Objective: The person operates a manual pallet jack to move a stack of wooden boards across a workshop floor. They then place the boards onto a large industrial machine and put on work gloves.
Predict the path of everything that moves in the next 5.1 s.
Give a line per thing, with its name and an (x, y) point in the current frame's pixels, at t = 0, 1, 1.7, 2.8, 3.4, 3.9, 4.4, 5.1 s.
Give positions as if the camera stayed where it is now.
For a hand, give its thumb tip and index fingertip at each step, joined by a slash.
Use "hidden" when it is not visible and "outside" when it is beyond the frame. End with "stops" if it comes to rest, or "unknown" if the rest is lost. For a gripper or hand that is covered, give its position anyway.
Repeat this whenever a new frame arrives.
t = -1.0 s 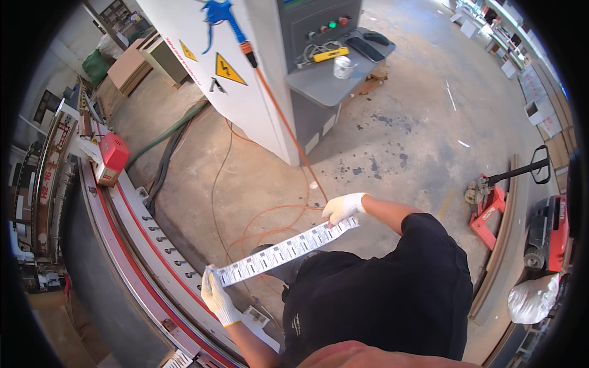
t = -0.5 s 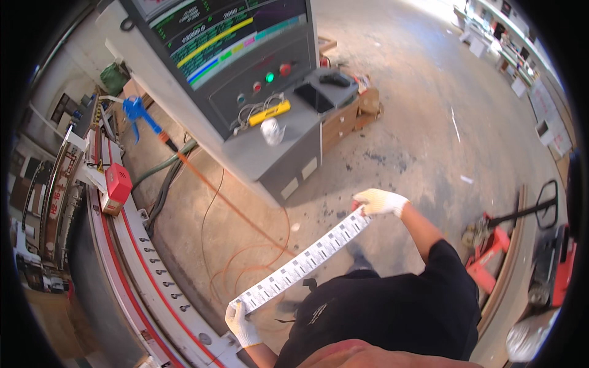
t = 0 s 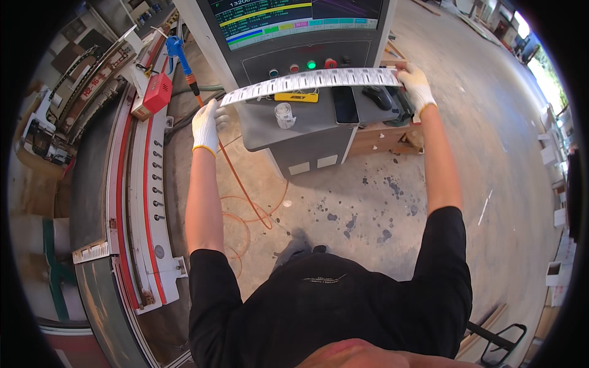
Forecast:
white strip of barcode labels: (308, 80) (301, 99) (305, 95) (306, 89) stops
left hand: (215, 103)/(220, 104) (266, 143)/(258, 135) (263, 141)/(251, 135) (254, 141)/(245, 133) (254, 138)/(243, 132) stops
right hand: (396, 75)/(395, 70) (391, 170)/(394, 173) (359, 79)/(357, 77) (368, 138)/(366, 120) (362, 141)/(362, 121) (362, 141)/(361, 123) (364, 142)/(363, 124) (383, 135)/(383, 134)

